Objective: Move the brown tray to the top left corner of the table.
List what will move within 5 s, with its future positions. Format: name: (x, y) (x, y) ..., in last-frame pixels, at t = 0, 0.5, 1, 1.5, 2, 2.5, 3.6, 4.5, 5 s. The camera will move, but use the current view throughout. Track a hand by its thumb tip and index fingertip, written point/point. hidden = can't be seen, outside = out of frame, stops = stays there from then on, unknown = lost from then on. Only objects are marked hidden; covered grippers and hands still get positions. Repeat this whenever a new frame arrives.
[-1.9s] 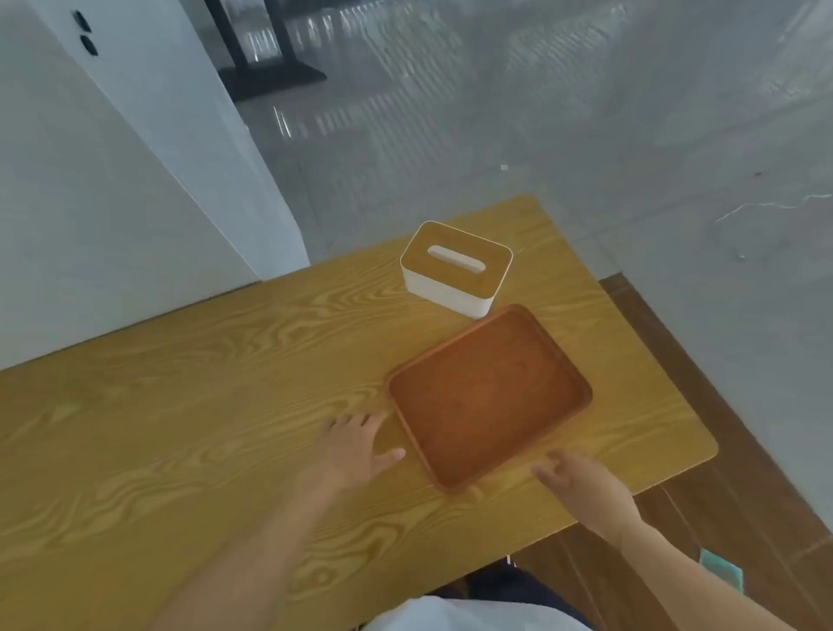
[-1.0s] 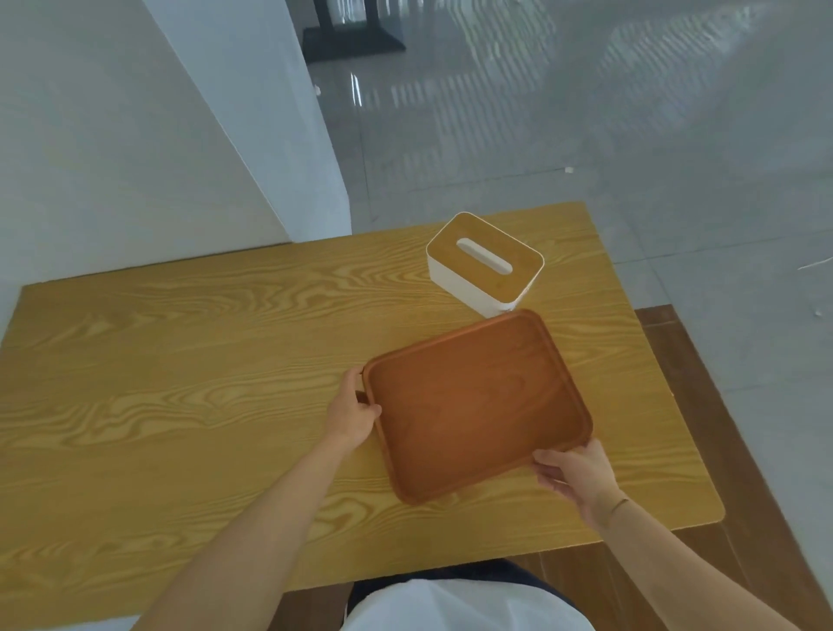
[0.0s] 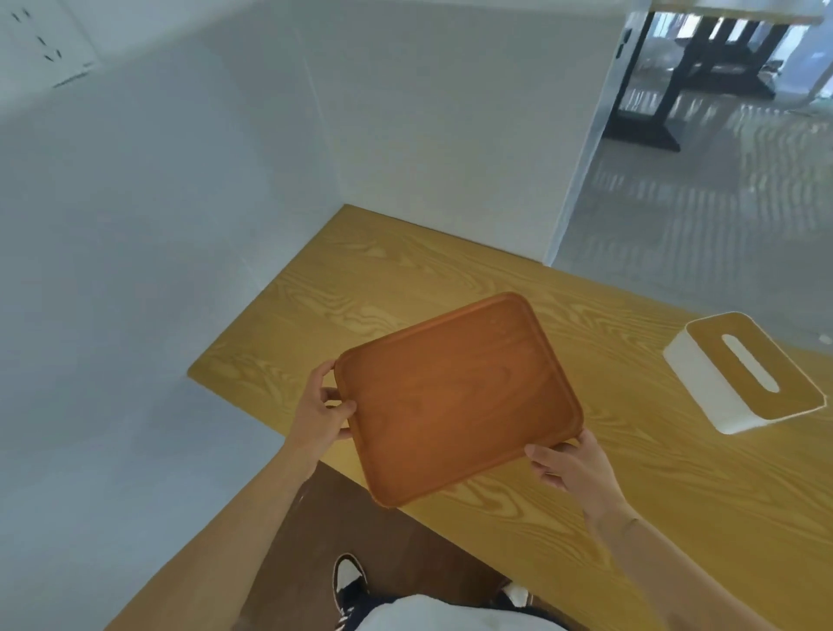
brown wooden tray: (457, 398) (287, 385) (293, 351) (354, 326) (410, 331) (429, 339) (433, 331) (475, 276) (474, 276)
left hand: (347, 404)/(333, 362) (194, 399)/(180, 363) (208, 358)/(202, 326) (285, 311)/(285, 282) (358, 300)/(368, 275) (383, 303)/(392, 281) (370, 355)/(370, 303) (417, 302)/(415, 256) (415, 301)/(413, 255)
right hand: (516, 451)/(540, 425) (351, 429)/(374, 405) (346, 391)/(365, 377) (389, 371)/(407, 371) (429, 384)/(438, 393) (441, 390)/(447, 418) (449, 393)/(502, 378) (492, 320)/(540, 309) (488, 319)/(536, 309)

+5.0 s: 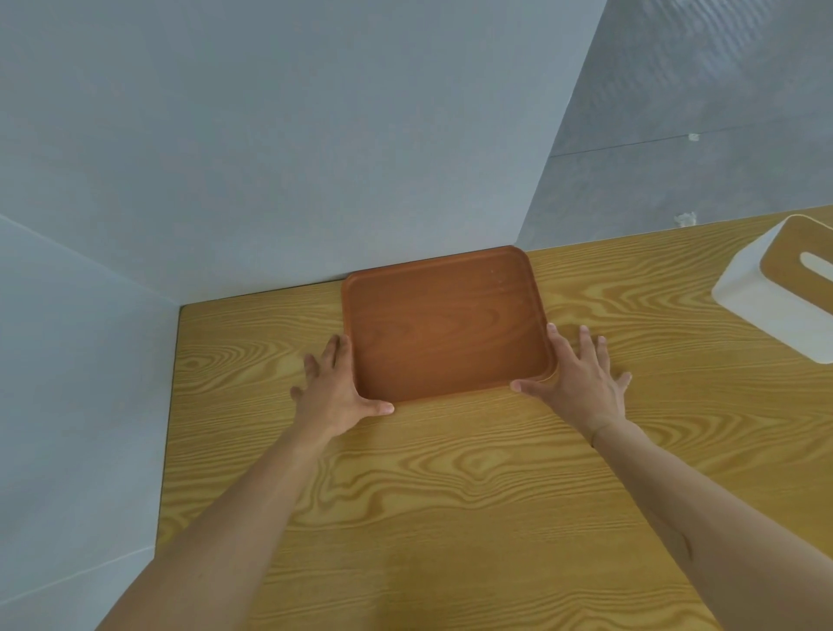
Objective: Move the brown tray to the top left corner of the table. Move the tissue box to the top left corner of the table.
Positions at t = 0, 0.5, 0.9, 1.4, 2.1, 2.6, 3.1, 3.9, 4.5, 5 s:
white tissue box with wooden lid: (791, 284) (791, 284) (791, 284) (791, 284) (791, 284) (791, 284) (791, 284) (811, 288) (790, 306) outside
left hand: (395, 410)/(341, 336) (395, 406)/(340, 334) (382, 400)/(341, 332) (418, 450)/(409, 410) outside/(637, 585) outside outside (794, 312)/outside (786, 323)/outside outside
right hand: (511, 382)/(551, 325) (510, 381)/(550, 325) (522, 379)/(550, 325) (575, 475)/(582, 434) outside outside outside outside outside outside

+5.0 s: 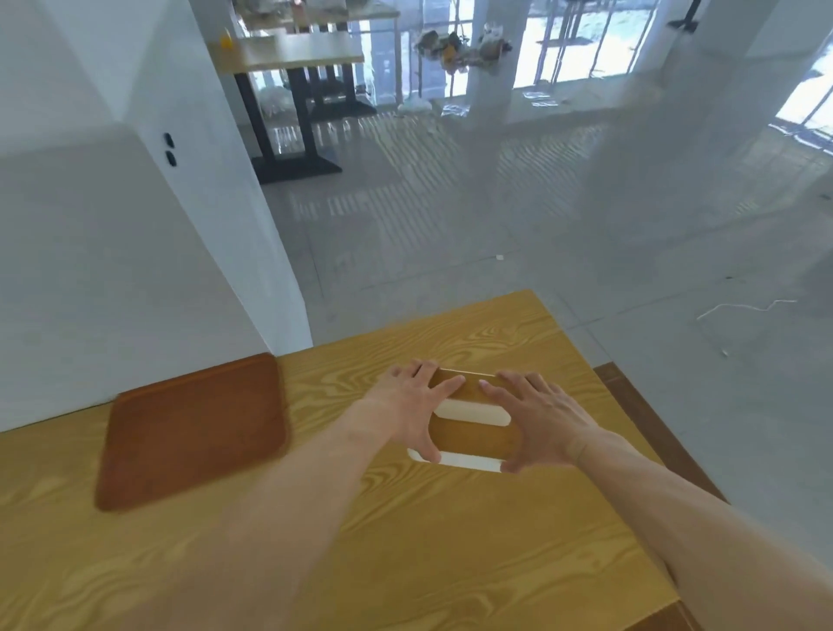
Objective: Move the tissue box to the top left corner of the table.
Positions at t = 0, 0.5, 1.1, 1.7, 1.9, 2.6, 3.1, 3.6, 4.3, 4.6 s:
white tissue box with wooden lid: (469, 419) (469, 591) outside outside outside outside outside outside outside outside
left hand: (438, 464)/(460, 376) outside/(443, 534) outside outside outside outside outside outside outside outside
right hand: (500, 474)/(481, 378) outside/(479, 538) outside outside outside outside outside outside outside outside

